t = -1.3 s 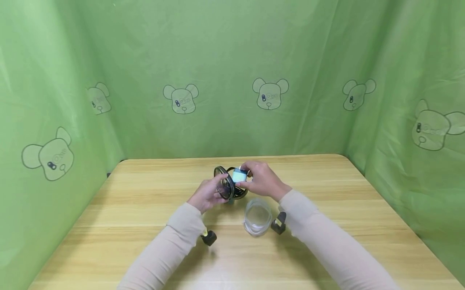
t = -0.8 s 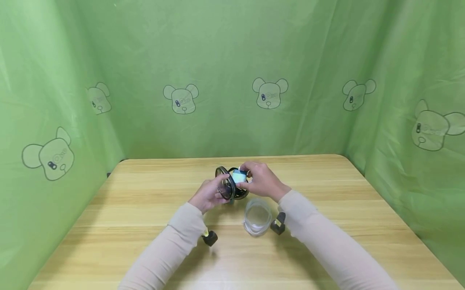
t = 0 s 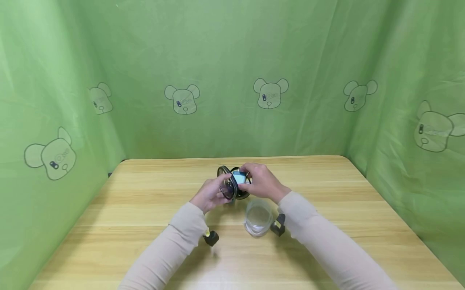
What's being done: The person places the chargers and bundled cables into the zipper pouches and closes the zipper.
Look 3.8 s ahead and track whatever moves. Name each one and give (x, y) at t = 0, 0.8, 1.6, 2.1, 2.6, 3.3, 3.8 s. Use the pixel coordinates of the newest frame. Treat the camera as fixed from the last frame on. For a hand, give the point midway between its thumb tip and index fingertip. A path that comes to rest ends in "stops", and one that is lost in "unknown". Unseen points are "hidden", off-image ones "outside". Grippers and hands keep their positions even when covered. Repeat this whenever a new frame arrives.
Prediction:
left hand: (243, 178) (244, 177) (242, 172) (239, 171) (242, 168) stops

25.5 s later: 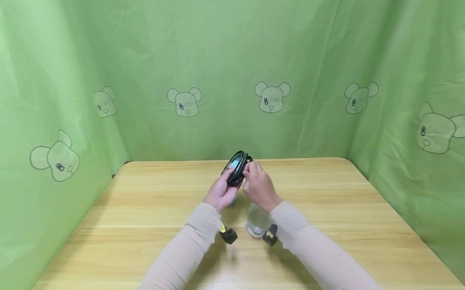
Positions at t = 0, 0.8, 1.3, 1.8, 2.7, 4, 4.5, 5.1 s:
right hand: (257, 172) (259, 172) (262, 170) (261, 170) (263, 170) (266, 167) (266, 168) (263, 169)

